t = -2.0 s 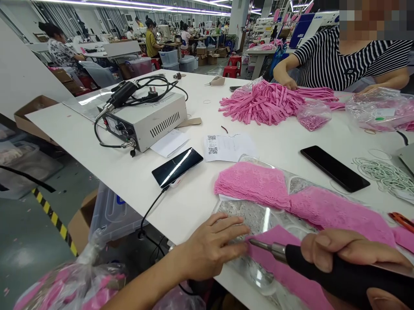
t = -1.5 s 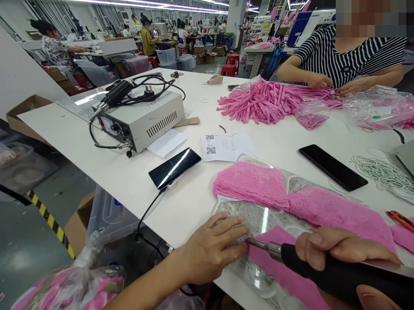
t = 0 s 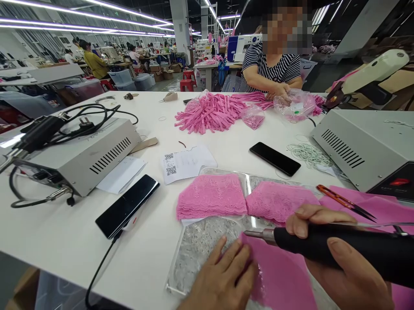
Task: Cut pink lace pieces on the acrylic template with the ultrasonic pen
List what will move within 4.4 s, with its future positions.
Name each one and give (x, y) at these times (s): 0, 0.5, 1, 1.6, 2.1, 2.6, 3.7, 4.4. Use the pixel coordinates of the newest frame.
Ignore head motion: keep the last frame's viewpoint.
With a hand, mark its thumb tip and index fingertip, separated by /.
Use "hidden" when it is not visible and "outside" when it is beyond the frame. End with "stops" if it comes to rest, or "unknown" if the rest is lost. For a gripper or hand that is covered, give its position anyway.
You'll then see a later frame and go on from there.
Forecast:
black ultrasonic pen: (333, 245) (333, 246) outside outside outside outside outside outside
left hand: (249, 275)/(255, 265) (248, 275)/(255, 265) (258, 282)/(265, 269) (288, 246)/(292, 255) (294, 244)/(300, 256) (312, 275)/(323, 272) (309, 281)/(312, 268) (310, 280)/(313, 268)
right hand: (332, 235)/(320, 226) (319, 233)/(313, 232) outside outside outside outside outside outside

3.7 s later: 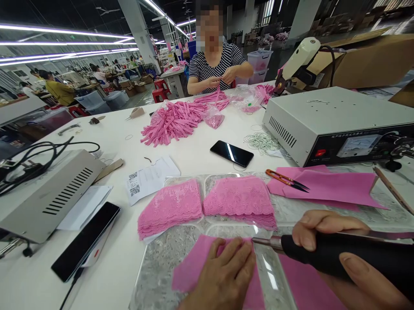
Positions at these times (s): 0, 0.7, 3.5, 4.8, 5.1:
black ultrasonic pen: (336, 253) (340, 256) (341, 265) (268, 252) (255, 247)
left hand: (250, 269)/(257, 255) (251, 268)/(257, 254) (224, 279)/(231, 260) (199, 271)/(212, 259) (201, 271)/(212, 258)
right hand: (338, 245)/(324, 233) (337, 248)/(327, 243) (365, 260)/(343, 243) (275, 244)/(270, 237) (253, 236)/(251, 230)

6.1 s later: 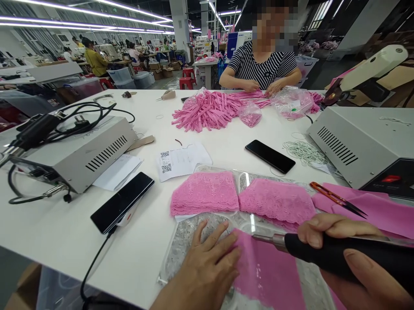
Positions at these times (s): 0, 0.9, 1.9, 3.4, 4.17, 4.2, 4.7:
black ultrasonic pen: (336, 255) hidden (279, 258) (256, 278) outside outside outside
left hand: (232, 264)/(243, 253) (210, 285)/(221, 272) (200, 295)/(213, 282) (195, 301)/(213, 284) (188, 295)/(207, 284) (194, 296)/(212, 286) outside

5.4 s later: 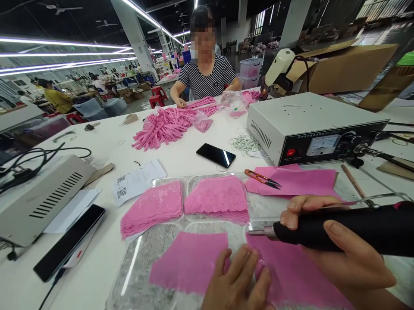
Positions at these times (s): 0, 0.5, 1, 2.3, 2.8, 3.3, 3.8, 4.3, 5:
black ultrasonic pen: (333, 231) (324, 227) (330, 227) (330, 245) (342, 246) (351, 255) (352, 264) outside outside
left hand: (280, 306)/(268, 271) (276, 306)/(269, 271) outside/(270, 277) outside outside outside outside (249, 269)/(259, 256) (277, 268)/(280, 254)
right hand: (324, 219)/(311, 212) (318, 215)/(306, 209) (310, 217)/(304, 215) (326, 236)/(317, 233) (327, 240)/(316, 238) (348, 253)/(329, 249) (364, 262)/(338, 255) outside outside

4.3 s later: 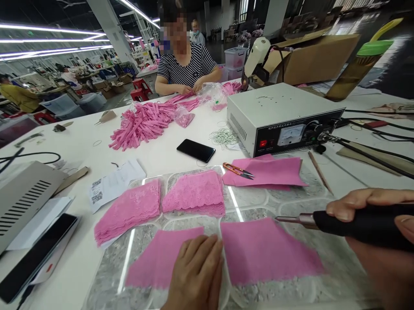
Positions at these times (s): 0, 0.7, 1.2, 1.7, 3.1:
black ultrasonic pen: (353, 224) (371, 220) (387, 225) hidden (399, 237)
left hand: (217, 260)/(227, 247) (243, 255)/(248, 242) (275, 244)/(279, 230) (275, 243)/(278, 231) (285, 251)/(284, 231)
right hand: (376, 214)/(371, 206) (386, 213)/(373, 202) (390, 215)/(384, 205) unknown

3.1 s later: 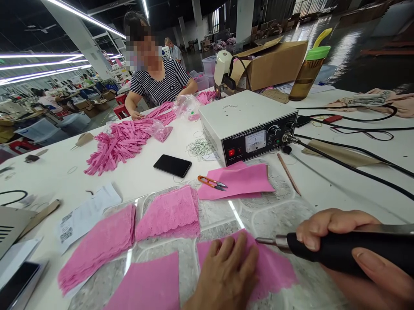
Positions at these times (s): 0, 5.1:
pink lace piece: (265, 269) (240, 246)
left hand: (258, 270)/(257, 246) (302, 295)/(279, 288)

